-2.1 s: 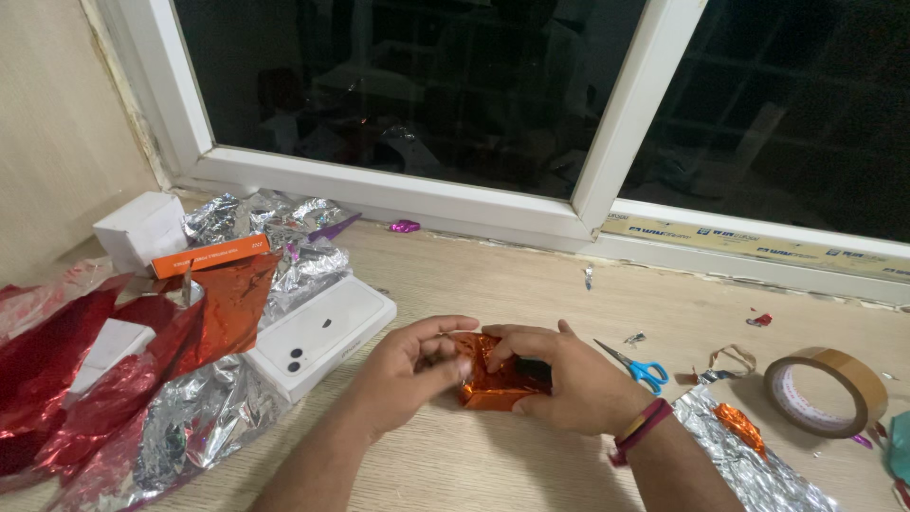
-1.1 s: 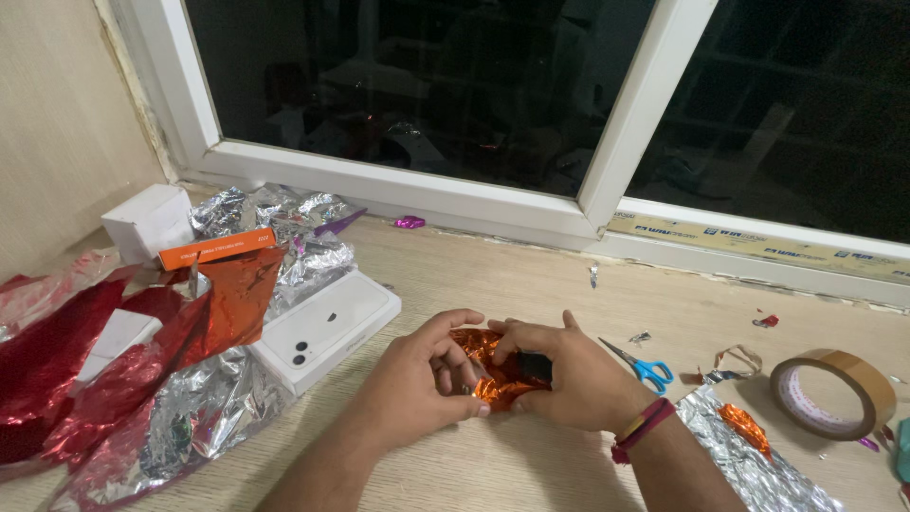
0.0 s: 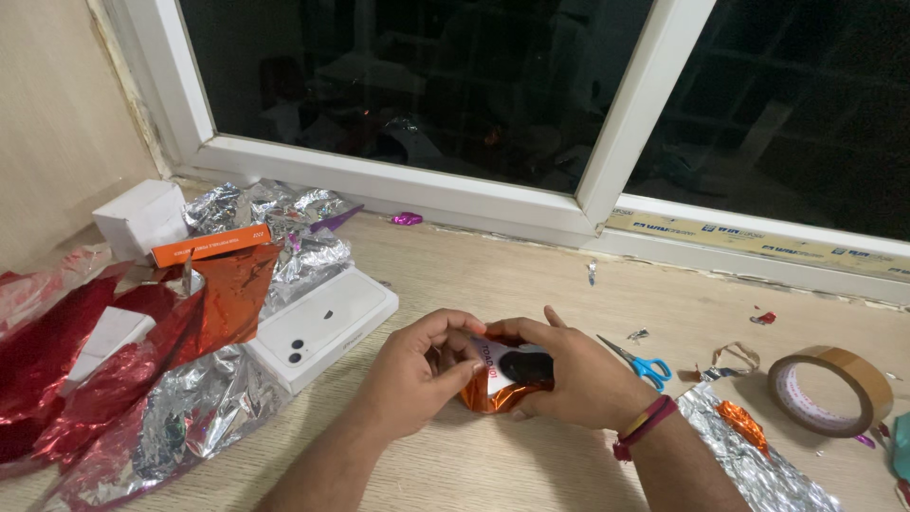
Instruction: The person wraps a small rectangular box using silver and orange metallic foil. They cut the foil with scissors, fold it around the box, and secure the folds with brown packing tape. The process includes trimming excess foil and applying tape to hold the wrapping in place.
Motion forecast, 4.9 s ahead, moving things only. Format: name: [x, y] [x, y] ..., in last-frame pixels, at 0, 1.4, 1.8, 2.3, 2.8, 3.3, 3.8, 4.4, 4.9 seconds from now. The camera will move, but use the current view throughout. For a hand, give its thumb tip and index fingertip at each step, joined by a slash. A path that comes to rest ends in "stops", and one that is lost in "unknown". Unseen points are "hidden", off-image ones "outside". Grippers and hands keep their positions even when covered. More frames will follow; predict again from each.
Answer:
small white box with black product picture: [512, 366] [525, 328] [513, 328] [507, 325] [503, 325] [494, 318] [490, 318] stops
orange and silver wrapping foil: [492, 390] [519, 364] [523, 361] [521, 363] [520, 363] [515, 358] stops
left hand: [478, 370]/[483, 334] [514, 403]/[488, 360] [527, 396]/[491, 362] [535, 401]/[510, 346] [532, 393]/[504, 344] [527, 392]/[497, 344] [523, 393]/[495, 340] [518, 389]/[492, 339] [519, 386]/[487, 342]
right hand: [509, 425]/[480, 335] [544, 425]/[525, 346] [551, 418]/[555, 373] [561, 391]/[572, 379] [568, 399]/[568, 362] [549, 376]/[553, 369] [563, 365]/[566, 383] [547, 363]/[551, 373] [565, 348]/[564, 342]

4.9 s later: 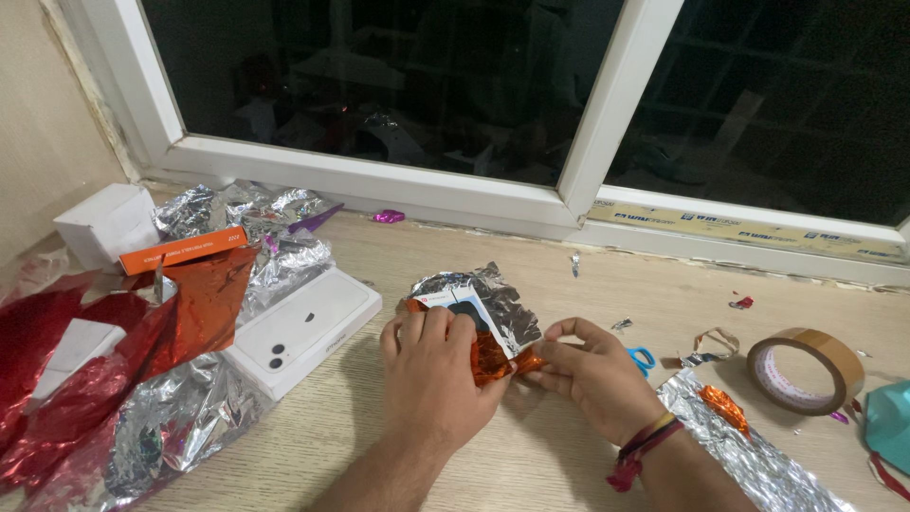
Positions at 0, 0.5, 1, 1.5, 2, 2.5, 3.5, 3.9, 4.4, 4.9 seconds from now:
small white box with black product picture: [464, 311] [462, 311] [460, 311] [460, 312] [473, 316] [493, 331] [481, 327] stops
orange and silver wrapping foil: [492, 350] [490, 349] [488, 350] [488, 350] [483, 349] [486, 357] [485, 365] stops
left hand: [501, 380]/[467, 337] [499, 379]/[467, 334] [497, 384]/[463, 334] [493, 381]/[465, 332] [502, 374]/[467, 346] [513, 412]/[490, 353] [464, 372]/[471, 341] stops
right hand: [545, 339]/[544, 334] [545, 334]/[543, 320] [526, 338]/[538, 322] [517, 372]/[523, 318] [509, 374]/[500, 365] [519, 375]/[513, 362] [512, 382]/[501, 365] [505, 424]/[495, 407] [529, 417]/[508, 379] [516, 387]/[506, 377]

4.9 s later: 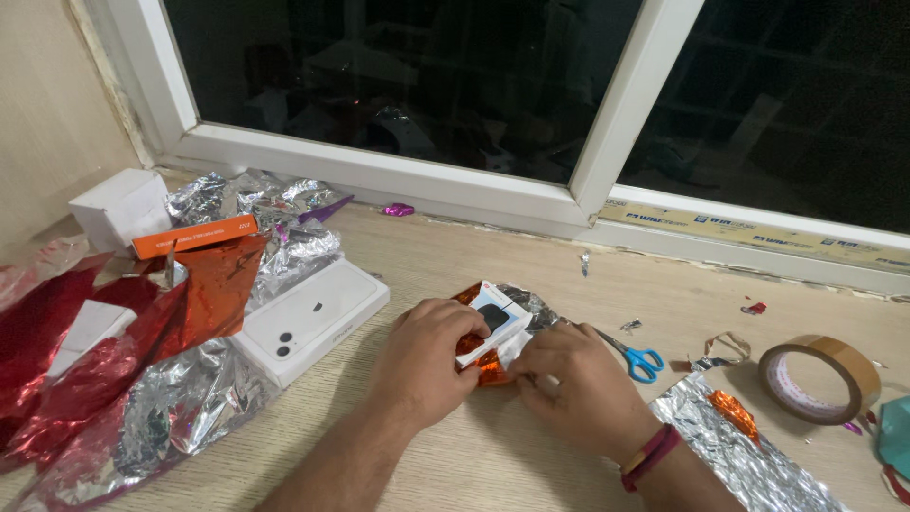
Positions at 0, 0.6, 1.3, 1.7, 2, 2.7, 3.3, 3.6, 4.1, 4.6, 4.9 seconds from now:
small white box with black product picture: [493, 323] [490, 321] [501, 325] [501, 317] [501, 316] [507, 320] [506, 335] [505, 333] [511, 323] [519, 325] [516, 351]
orange and silver wrapping foil: [492, 363] [490, 356] [470, 351] [477, 344] [482, 346] [490, 354] [492, 369] [494, 374] [488, 370] [494, 364] [498, 366]
left hand: [472, 371]/[479, 335] [465, 379]/[479, 347] [440, 373]/[479, 321] [465, 360]/[473, 352] [481, 374]/[482, 361] [471, 383]/[488, 350] [472, 382]/[486, 354] [466, 379]/[484, 357] [454, 360]/[490, 344] [497, 381]/[503, 344] [477, 369]/[490, 348]
right hand: [525, 386]/[515, 376] [509, 354]/[503, 348] [511, 354]/[505, 338] [511, 350]/[505, 342] [511, 348]/[503, 340] [514, 353]/[507, 341] [513, 413]/[526, 370] [509, 396]/[517, 363] [507, 369]/[502, 345] [502, 386]/[513, 341] [534, 439]/[507, 347]

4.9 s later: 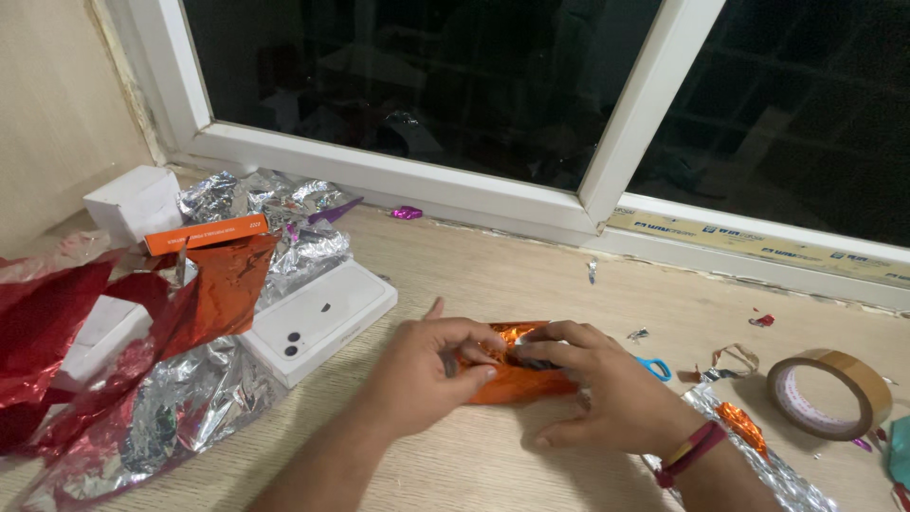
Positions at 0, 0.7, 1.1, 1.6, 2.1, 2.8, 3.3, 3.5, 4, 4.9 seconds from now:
small white box with black product picture: [523, 356] [531, 344] [536, 339] [541, 346] [544, 340] [534, 338] [534, 342] [530, 333] [531, 325] [531, 325]
orange and silver wrapping foil: [505, 370] [495, 362] [501, 358] [514, 366] [518, 366] [512, 371] [524, 370] [522, 362] [466, 347] [466, 347]
brown packing tape roll: [829, 394] [829, 394] [829, 394] [829, 394] [829, 394] [829, 394] [829, 394] [829, 394] [829, 394] [631, 362]
left hand: [484, 373]/[497, 352] [492, 375]/[466, 369] [494, 359]/[490, 308] [493, 370]/[502, 361] [493, 366]/[501, 346] [497, 380]/[511, 368] [527, 408]/[510, 373] [509, 407]/[495, 371] [470, 363]/[492, 290] [596, 416]/[570, 370]
right hand: [541, 444]/[514, 351] [524, 370]/[521, 357] [527, 359]/[540, 358] [588, 402]/[584, 364] [587, 343]/[591, 328] [567, 377]/[552, 359] [672, 315]/[657, 294] [688, 324]/[687, 311] [774, 370]/[798, 323] [613, 369]/[608, 310]

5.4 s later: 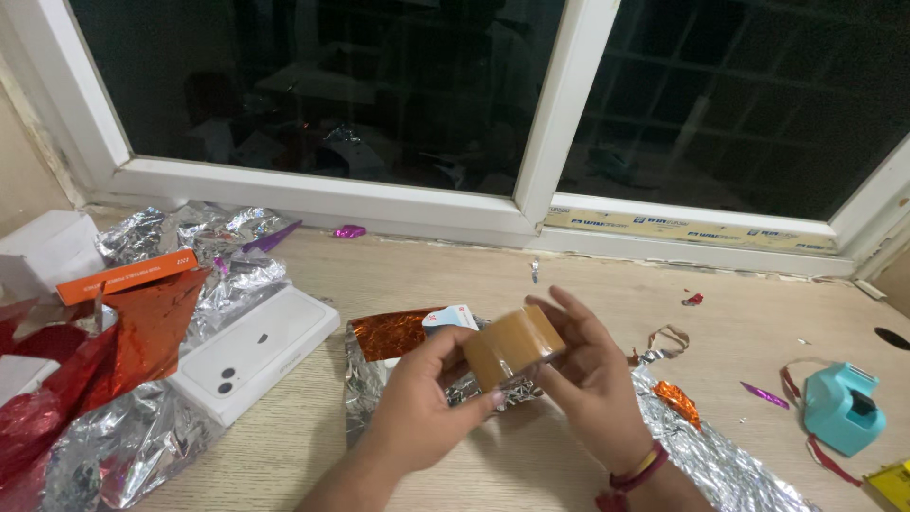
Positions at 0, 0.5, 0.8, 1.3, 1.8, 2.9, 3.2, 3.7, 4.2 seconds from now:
brown packing tape roll: [513, 348] [510, 368] [497, 343] [487, 344] [476, 341] [472, 344] [478, 343] [477, 340] [489, 346]
left hand: [504, 400]/[493, 351] [511, 399]/[507, 374] [514, 397]/[495, 387] [495, 401]/[501, 383] [494, 388]/[489, 384] [491, 389]/[487, 384] [496, 376]/[494, 375] [497, 379]/[502, 363] [506, 388]/[504, 368]
right hand: [535, 369]/[547, 296] [535, 396]/[533, 330] [537, 377]/[535, 322] [532, 365]/[535, 347] [534, 371]/[531, 329] [514, 369]/[514, 338] [532, 360]/[520, 334] [523, 361]/[521, 334] [531, 358]/[535, 351]

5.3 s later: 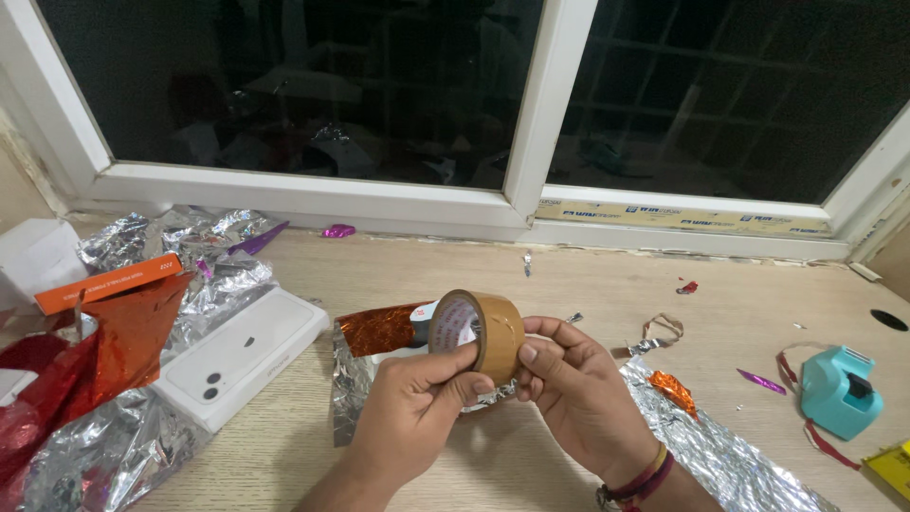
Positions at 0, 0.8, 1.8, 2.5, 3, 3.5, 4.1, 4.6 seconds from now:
brown packing tape roll: [476, 337] [468, 333] [462, 330] [475, 328] [479, 338] [480, 390] [449, 353] [453, 360]
blue-handled scissors: [582, 351] [582, 351] [557, 372] [523, 331] [535, 333] [526, 347] [468, 413] [470, 414]
left hand: [486, 379]/[491, 359] [473, 370]/[478, 357] [443, 345]/[466, 334] [466, 359]/[480, 338] [478, 354]/[480, 363] [507, 444]/[495, 375] [483, 387]/[454, 327] [487, 401]/[466, 339]
right hand: [534, 348]/[521, 326] [593, 346]/[595, 334] [588, 375]/[582, 354] [525, 345]/[523, 324] [524, 346]/[518, 331] [522, 364]/[505, 354] [545, 411]/[508, 420] [520, 423]/[509, 415]

